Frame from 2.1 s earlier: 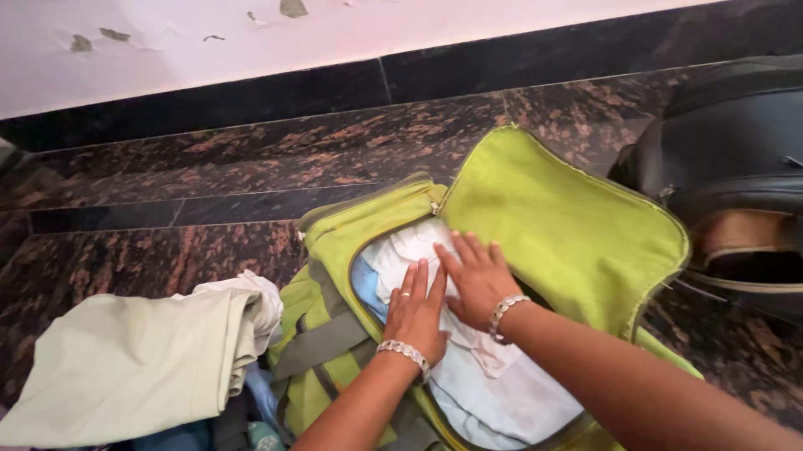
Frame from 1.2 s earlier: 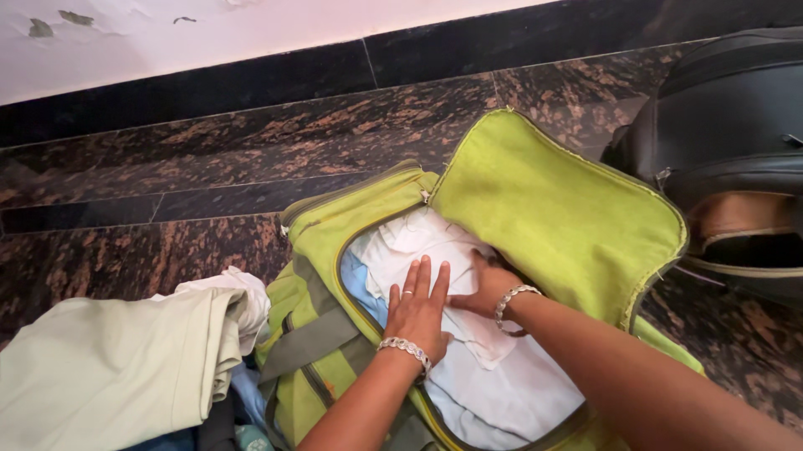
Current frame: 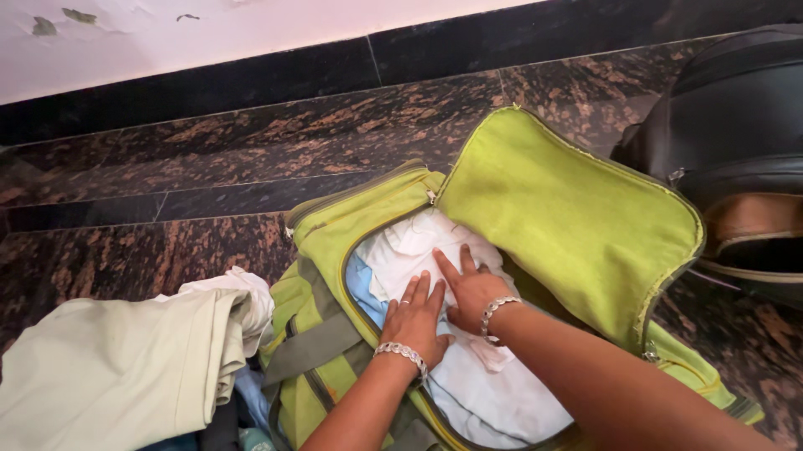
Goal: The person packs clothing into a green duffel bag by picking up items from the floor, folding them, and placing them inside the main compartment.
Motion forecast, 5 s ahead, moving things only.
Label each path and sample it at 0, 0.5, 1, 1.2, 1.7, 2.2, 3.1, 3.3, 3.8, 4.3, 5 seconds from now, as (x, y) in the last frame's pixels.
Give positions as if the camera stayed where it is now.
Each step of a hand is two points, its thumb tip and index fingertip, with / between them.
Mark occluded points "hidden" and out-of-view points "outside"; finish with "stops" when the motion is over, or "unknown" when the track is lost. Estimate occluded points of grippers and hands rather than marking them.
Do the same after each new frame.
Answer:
white garment: (427, 253) (427, 253) (427, 253) (427, 253) (426, 255) (428, 255) (428, 257) (427, 251) (439, 259) (442, 264) (434, 262)
left hand: (448, 343)/(440, 280) (448, 341)/(437, 280) (445, 338)/(434, 279) (444, 342)/(433, 281) (437, 325)/(426, 259) (432, 320)/(424, 256) (424, 282)/(422, 254) (433, 273)/(428, 242) (436, 283)/(403, 223) (423, 261)/(411, 233) (400, 262)/(389, 228)
right hand: (452, 317)/(437, 249) (447, 319)/(438, 250) (449, 321)/(440, 251) (453, 320)/(439, 251) (459, 274)/(443, 246) (435, 320)/(440, 259) (449, 310)/(451, 229) (460, 270)/(452, 226) (465, 254)/(455, 219) (454, 238)/(456, 209) (436, 235)/(438, 199)

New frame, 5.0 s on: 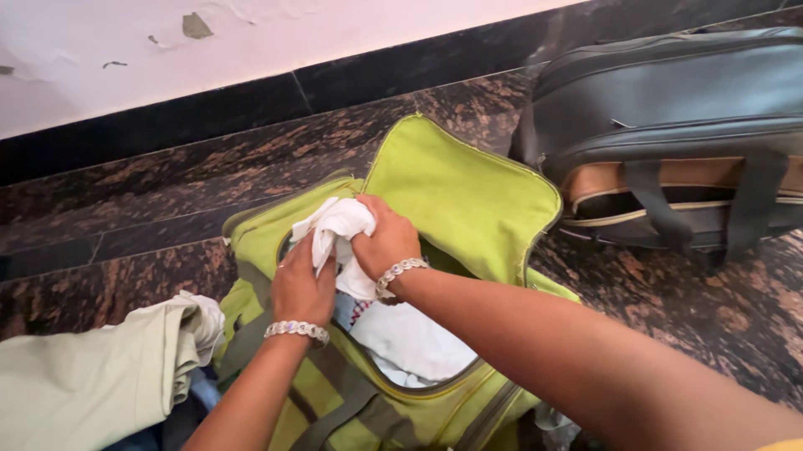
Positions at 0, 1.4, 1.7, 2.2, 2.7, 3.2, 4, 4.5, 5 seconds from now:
white garment: (341, 233) (292, 227) (257, 245) (211, 274) (184, 300) (156, 316) (116, 335) (91, 351) (47, 379)
left hand: (331, 253)/(319, 226) (278, 251)/(257, 217) (242, 268)/(220, 233) (194, 303)/(157, 265) (172, 322)/(127, 287) (142, 352)/(92, 308) (116, 374)/(47, 328) (55, 399)/(5, 343) outside
right hand: (358, 226)/(357, 197) (308, 226)/(310, 182) (268, 235)/(273, 194) (219, 264)/(225, 222) (193, 290)/(196, 245) (162, 309)/(164, 263) (129, 333)/(128, 281) (102, 345)/(96, 293) (48, 382)/(56, 319)

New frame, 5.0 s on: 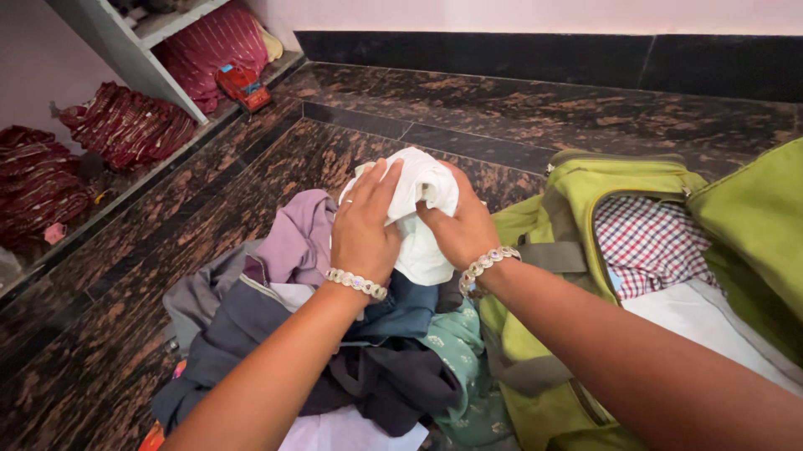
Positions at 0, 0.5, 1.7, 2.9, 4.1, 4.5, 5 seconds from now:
white garment: (418, 200) (356, 165) (359, 216) (348, 226) stops
left hand: (382, 219)/(397, 160) (342, 208)/(366, 169) (359, 277)/(369, 214) (387, 281)/(402, 215) (527, 258)/(544, 189) (573, 260)/(596, 194) (617, 260)/(648, 199)
right hand: (421, 203)/(437, 163) (393, 237)/(409, 159) (406, 292)/(382, 245) (418, 299)/(398, 241) (538, 273)/(534, 229) (580, 269)/(583, 210) (622, 276)/(642, 206)

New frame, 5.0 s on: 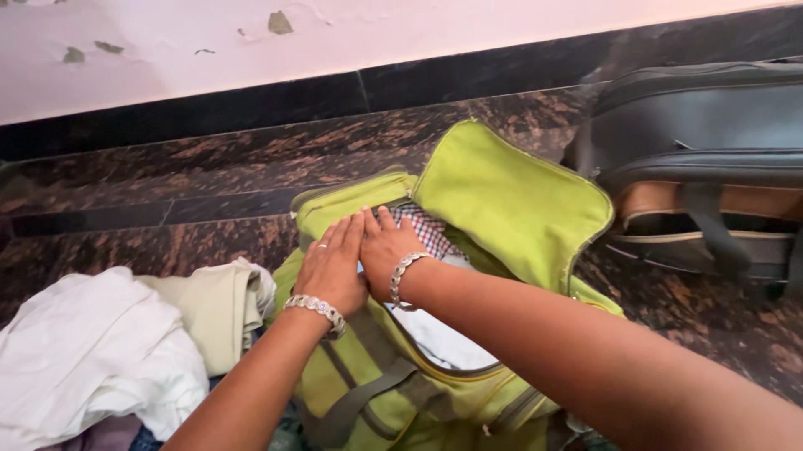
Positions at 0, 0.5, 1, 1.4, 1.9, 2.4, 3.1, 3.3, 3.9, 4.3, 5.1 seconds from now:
left hand: (358, 269)/(357, 211) (378, 266)/(371, 213) (401, 281)/(389, 228) (411, 306)/(400, 243) (410, 325)/(395, 263) (401, 322)/(393, 300) (374, 298)/(370, 294) (374, 302)/(366, 295) (382, 313)/(343, 267) (384, 315)/(346, 260) (371, 308)/(365, 294)
right hand: (367, 280)/(358, 218) (390, 279)/(377, 214) (405, 290)/(394, 230) (421, 304)/(406, 244) (421, 287)/(407, 236) (398, 301)/(394, 247) (385, 299)/(384, 250) (384, 300)/(383, 251) (386, 308)/(385, 255) (386, 311)/(384, 259) (390, 313)/(386, 263)

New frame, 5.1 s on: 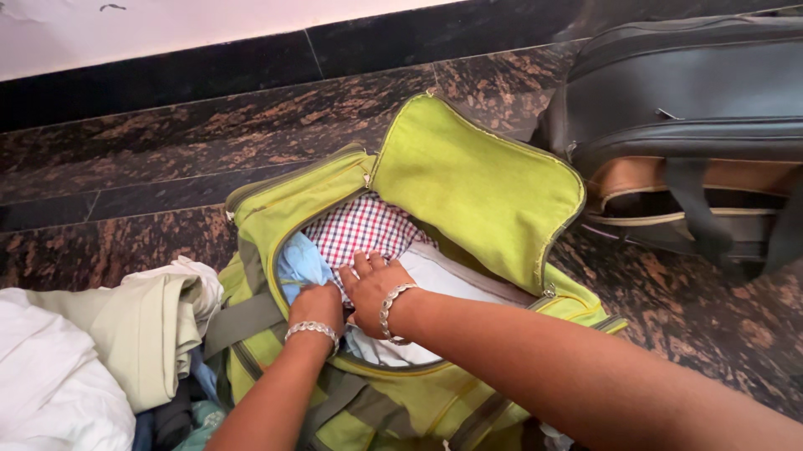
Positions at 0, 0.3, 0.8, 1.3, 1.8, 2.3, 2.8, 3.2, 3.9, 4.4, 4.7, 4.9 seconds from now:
light blue shirt: (302, 266) (311, 255) (336, 257) (333, 256) (330, 257) (370, 246) (371, 261) (375, 267) (377, 262) (383, 245) (392, 235) (384, 248)
left hand: (336, 311)/(329, 296) (347, 308)/(340, 282) (368, 329)/(365, 302) (378, 321)/(339, 261) (346, 304)/(342, 290) (358, 296)/(367, 263) (370, 307)/(356, 260) (359, 311)/(355, 280) (354, 308)/(351, 278) (355, 283)/(340, 243) (355, 279)/(348, 244) (339, 273)/(341, 246)
right hand: (354, 323)/(346, 266) (360, 316)/(348, 260) (371, 329)/(346, 268) (368, 328)/(343, 264) (375, 317)/(340, 256) (380, 295)/(352, 239) (394, 272)/(381, 270) (396, 312)/(363, 264) (384, 285)/(362, 274) (373, 262)/(363, 253) (380, 255)/(370, 240) (371, 263)/(354, 237)

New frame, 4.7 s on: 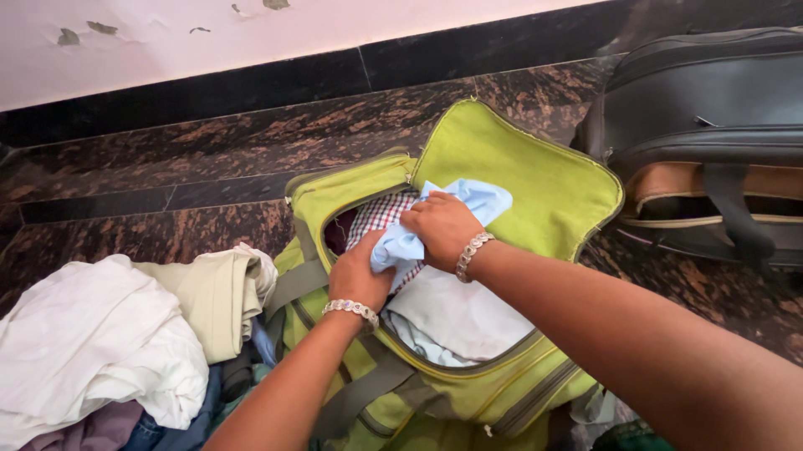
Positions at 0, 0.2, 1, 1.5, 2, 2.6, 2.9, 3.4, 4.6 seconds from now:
light blue shirt: (433, 220) (425, 232) (396, 211) (383, 213) (343, 200) (352, 202) (356, 197) (371, 198) (356, 192)
left hand: (394, 265)/(389, 233) (380, 259)/(383, 235) (367, 233)/(331, 224) (349, 203)/(366, 204) (317, 211)/(314, 194) (330, 213)/(337, 195) (336, 206)/(353, 190) (335, 197)/(268, 196) (344, 202)/(338, 173)
right hand: (418, 245)/(410, 231) (410, 251)/(396, 226) (407, 224)/(410, 196) (382, 238)/(389, 210) (383, 231)/(408, 164) (386, 173)/(372, 182) (389, 174)/(373, 168) (405, 181)/(387, 172) (394, 157)/(368, 187)

